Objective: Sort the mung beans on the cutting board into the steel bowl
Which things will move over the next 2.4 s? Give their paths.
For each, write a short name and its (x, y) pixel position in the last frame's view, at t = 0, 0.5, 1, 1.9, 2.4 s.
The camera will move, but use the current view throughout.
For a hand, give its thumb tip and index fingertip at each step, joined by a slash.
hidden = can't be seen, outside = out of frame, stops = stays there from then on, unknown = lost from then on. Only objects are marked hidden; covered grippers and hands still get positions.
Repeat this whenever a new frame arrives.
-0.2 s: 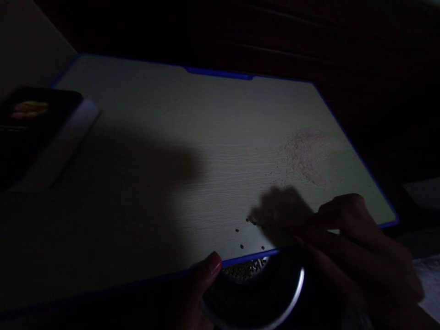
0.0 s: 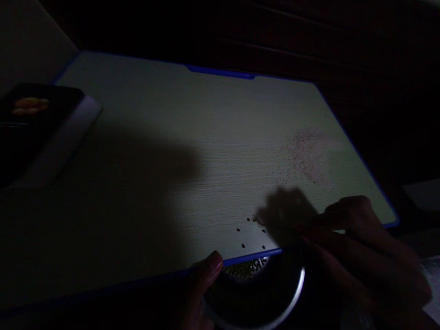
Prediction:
thin stick: (282, 228) (274, 250) (275, 222) (259, 229) (240, 231)
mung bean: (248, 219) (248, 219) (248, 219) (242, 232) (238, 246)
left hand: (216, 253)/(219, 240) (219, 252)/(214, 236) (216, 255)/(222, 242) (219, 257)/(222, 242) (212, 255)/(207, 233)
right hand: (314, 241)/(303, 234) (312, 258)/(297, 257) (299, 236)/(289, 230) (288, 242)/(277, 237) (271, 243)/(259, 237)

